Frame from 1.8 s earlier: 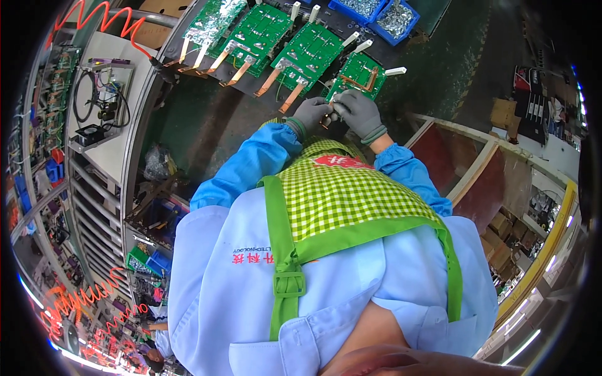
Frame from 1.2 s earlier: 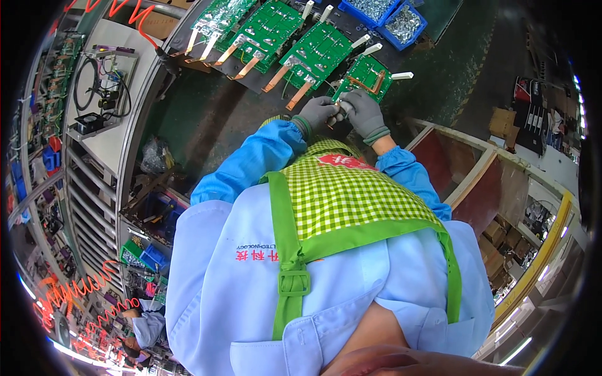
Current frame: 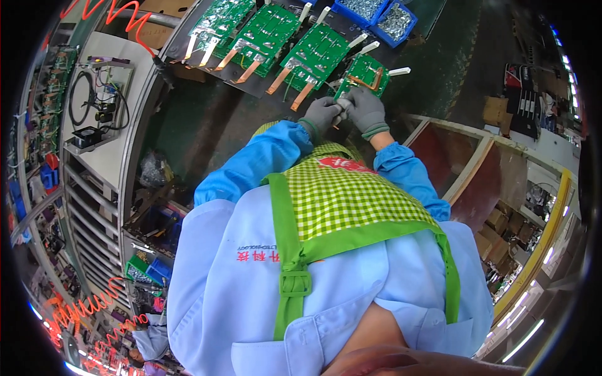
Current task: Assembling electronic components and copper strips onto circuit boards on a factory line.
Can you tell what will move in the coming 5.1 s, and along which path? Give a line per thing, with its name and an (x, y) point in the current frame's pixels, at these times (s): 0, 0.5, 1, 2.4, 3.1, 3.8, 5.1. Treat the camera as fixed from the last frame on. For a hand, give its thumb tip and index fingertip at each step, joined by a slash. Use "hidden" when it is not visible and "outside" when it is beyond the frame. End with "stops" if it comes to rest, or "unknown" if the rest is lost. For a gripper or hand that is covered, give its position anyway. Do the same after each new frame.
bent copper strip: (361, 82) (361, 82) (359, 82) (369, 129) (357, 130) hidden (349, 130)
bent copper strip: (374, 82) (374, 82) (374, 82) (374, 82) (374, 82) (366, 71) outside
left hand: (341, 108)/(344, 108) (340, 106)/(342, 106) (316, 124)/(319, 122) (347, 113)/(353, 118) (356, 116)/(362, 123) (362, 117)/(361, 124) (348, 124)/(346, 129)
right hand: (342, 102)/(351, 100) (347, 107)/(350, 98) (365, 88)/(370, 81) (367, 135)/(358, 137) (358, 130)/(352, 139) (375, 82)/(377, 78) (365, 8)/(363, 8)

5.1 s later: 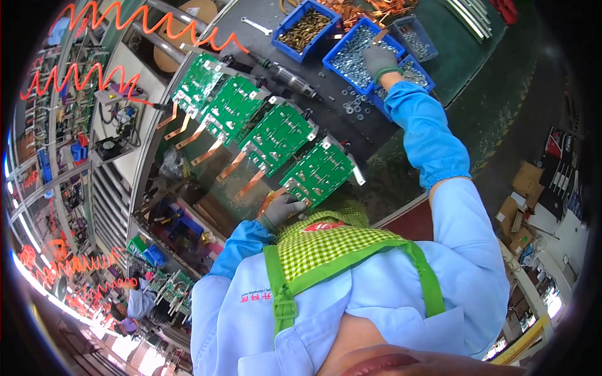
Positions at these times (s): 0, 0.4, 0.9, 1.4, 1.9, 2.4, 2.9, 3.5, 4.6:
small silver nut: hidden hidden hidden hidden (410, 83) (316, 215) (305, 205) (302, 206) (304, 201)
left hand: (305, 204)/(307, 206) (303, 203)/(307, 202) (304, 201)/(305, 204) (308, 198)/(310, 201) (310, 200)/(312, 204) (309, 197)/(312, 197) (311, 195)/(314, 196) (312, 197)/(316, 194) (315, 196)/(319, 193)
right hand: (373, 60)/(372, 58) (406, 79)/(407, 76) (394, 88)/(396, 83) (397, 88)/(397, 80) (410, 81)/(414, 76) (332, 207)/(335, 203) (317, 204)/(315, 199) (318, 197)/(318, 190) (313, 193)/(320, 187)

